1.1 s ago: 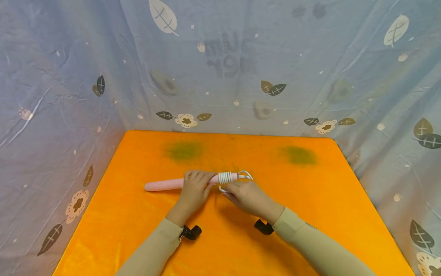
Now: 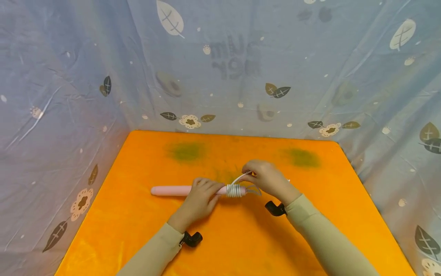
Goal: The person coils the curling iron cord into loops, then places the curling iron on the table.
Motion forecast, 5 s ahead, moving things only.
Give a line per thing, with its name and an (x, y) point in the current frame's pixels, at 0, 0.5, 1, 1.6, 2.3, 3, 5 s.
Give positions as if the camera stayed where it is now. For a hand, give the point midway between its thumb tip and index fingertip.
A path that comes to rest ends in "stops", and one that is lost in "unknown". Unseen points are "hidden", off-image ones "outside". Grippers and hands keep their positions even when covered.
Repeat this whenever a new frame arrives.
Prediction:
pink curling iron with white cord: (202, 190) (203, 196) (205, 196) (204, 184) (201, 181) (201, 187) (205, 189)
left hand: (224, 192) (225, 198) (226, 198) (221, 184) (220, 179) (222, 186) (226, 191)
right hand: (242, 180) (251, 168) (243, 174) (242, 188) (232, 211) (229, 199) (233, 187)

